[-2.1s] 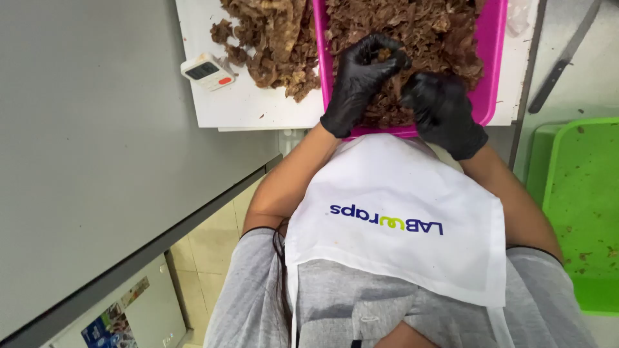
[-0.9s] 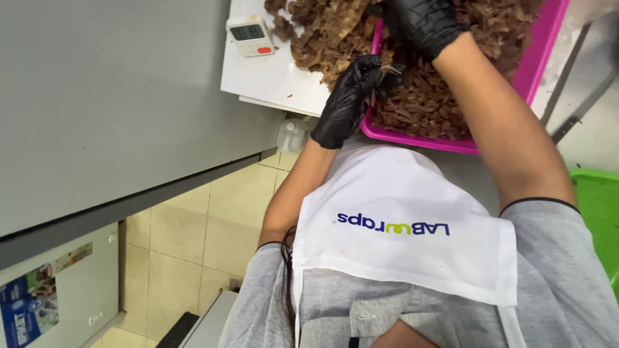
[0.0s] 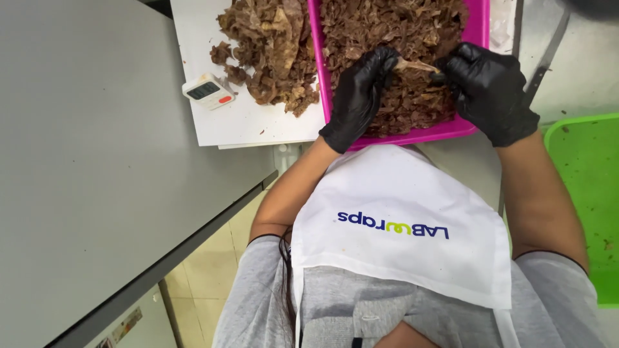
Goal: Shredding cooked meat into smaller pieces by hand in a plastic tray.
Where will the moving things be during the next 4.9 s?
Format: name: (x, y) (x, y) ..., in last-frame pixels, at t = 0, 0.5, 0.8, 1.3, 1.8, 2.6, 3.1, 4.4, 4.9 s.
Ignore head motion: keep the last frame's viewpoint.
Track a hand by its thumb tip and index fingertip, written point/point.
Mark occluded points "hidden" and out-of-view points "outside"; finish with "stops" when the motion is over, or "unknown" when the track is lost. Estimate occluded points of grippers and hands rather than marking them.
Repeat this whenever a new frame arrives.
small strip of cooked meat: (416, 67) (463, 78) (401, 56) (405, 42) (409, 26) (418, 65) (379, 30) (430, 55) hidden
left hand: (376, 69)/(386, 49) (303, 52)/(308, 39) (378, 99)/(385, 89) (371, 100)/(374, 85) (405, 54)/(402, 34) (416, 76)/(414, 48) (379, 41)/(381, 21) (394, 91)/(389, 84) (345, 93)/(351, 89)
right hand: (446, 79)/(445, 69) (476, 75)/(477, 70) (412, 55)/(410, 43) (313, 14)/(315, 18) (443, 42)/(432, 32) (448, 71)/(441, 49) (535, 19)/(513, 43) (468, 41)/(467, 46) (513, 37)/(518, 35)

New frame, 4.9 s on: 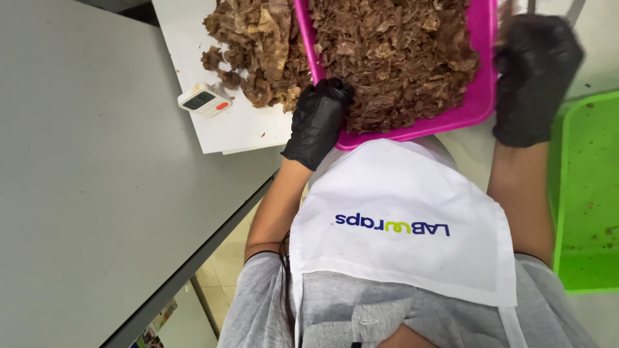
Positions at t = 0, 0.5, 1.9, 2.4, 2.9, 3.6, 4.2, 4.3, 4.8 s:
large chunk of cooked meat: hidden hidden (463, 45) (404, 16) (395, 14) (368, 36) outside (307, 13) (396, 35)
left hand: (340, 96)/(346, 91) (376, 93)/(386, 79) outside (394, 21)/outside (375, 9)/outside outside outside outside (385, 55)/(379, 29)
right hand: (513, 33)/(518, 31) (451, 49)/(439, 34) (471, 6)/outside (395, 38)/(403, 1) (420, 53)/(412, 22) (412, 98)/(402, 62) (467, 79)/(465, 53) (450, 75)/(453, 45) (398, 33)/(402, 21)

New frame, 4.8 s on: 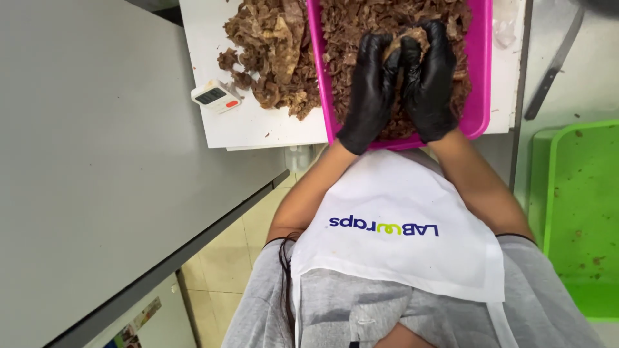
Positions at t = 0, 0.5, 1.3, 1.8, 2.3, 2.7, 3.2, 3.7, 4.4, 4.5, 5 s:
large chunk of cooked meat: (408, 43) (418, 23) (412, 37) (420, 40) (400, 35) (415, 41) (402, 37) (349, 26) (388, 28) (393, 27) (443, 9)
left hand: (395, 61)/(392, 36) (398, 37)/(384, 13) (389, 47)/(398, 31) (402, 79)/(391, 47) (390, 63)/(378, 30) (399, 63)/(385, 18) (389, 44)/(386, 18) (336, 35)/(324, 16) (384, 55)/(371, 37) (380, 55)/(364, 37) (338, 42)/(328, 25)
right hand: (411, 40)/(415, 28) (449, 18)/(433, 3) (430, 41)/(428, 17) (430, 57)/(440, 26) (414, 58)/(423, 28) (419, 52)/(429, 34) (426, 42)/(432, 36) (410, 27)/(402, 12) (408, 26)/(402, 9) (419, 12)/outside outside

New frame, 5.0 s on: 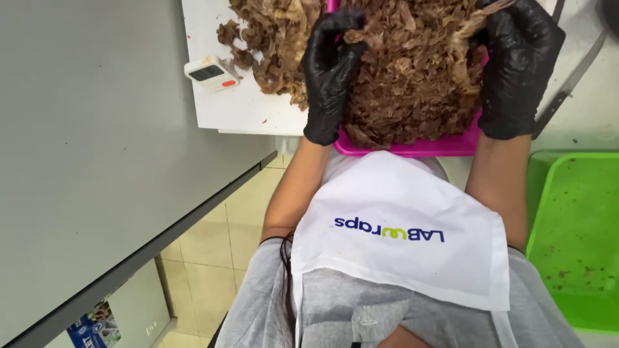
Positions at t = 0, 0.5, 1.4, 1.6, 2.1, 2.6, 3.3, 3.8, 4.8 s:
large chunk of cooked meat: (472, 27) (432, 49) (419, 23) (414, 22) (443, 22) (400, 28) (409, 30) (405, 39) (448, 40)
left hand: (357, 46)/(349, 26) (423, 54)/(427, 33) (401, 30)/(412, 21) (412, 28)/(419, 21) (432, 40)/(437, 11) (379, 34)/(373, 15) (377, 38)/(373, 9) (382, 33)/(378, 8) (427, 68)/(428, 42)
right hand: (496, 15)/(492, 5) (438, 53)/(446, 44) (410, 53)/(419, 22) (425, 45)/(433, 23) (447, 34)/(454, 30) outside (441, 33)/(436, 6) (426, 55)/(422, 47) (450, 40)/(452, 40)

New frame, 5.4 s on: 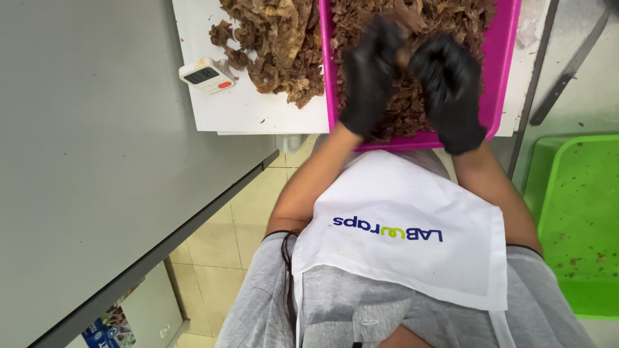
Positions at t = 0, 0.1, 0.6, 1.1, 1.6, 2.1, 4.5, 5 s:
large chunk of cooked meat: (404, 58) (397, 95) (424, 44) (417, 72) (421, 32) (455, 44) hidden hidden
left hand: (387, 34)/(398, 29) (362, 17)/(374, 8) (409, 61)/(408, 37) (377, 29)/(375, 19) (401, 53)/(403, 33) (352, 17)/(353, 12) (389, 106)/(398, 95) (402, 68)/(407, 50)
right hand: (418, 63)/(421, 69) (419, 81)/(422, 83) (432, 35)/(440, 34) (407, 77)/(412, 64) (407, 35)/(414, 25) (432, 44)/(431, 41) unknown

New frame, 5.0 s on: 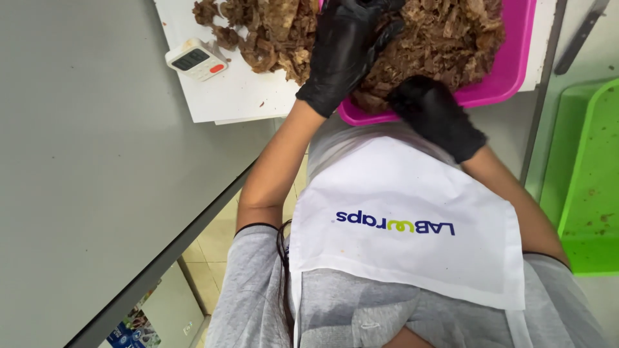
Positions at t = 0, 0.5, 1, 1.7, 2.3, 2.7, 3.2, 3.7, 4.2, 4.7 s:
flat slice of cooked meat: hidden (434, 11) outside (470, 10) outside outside outside outside (410, 0) outside
left hand: (392, 23)/(395, 2) (421, 36)/outside (414, 8)/outside outside (378, 14)/outside outside outside (421, 18)/outside (412, 9)/outside (400, 10)/outside
right hand: (394, 105)/(393, 99) outside outside outside outside (429, 10)/outside (422, 17)/outside outside outside outside

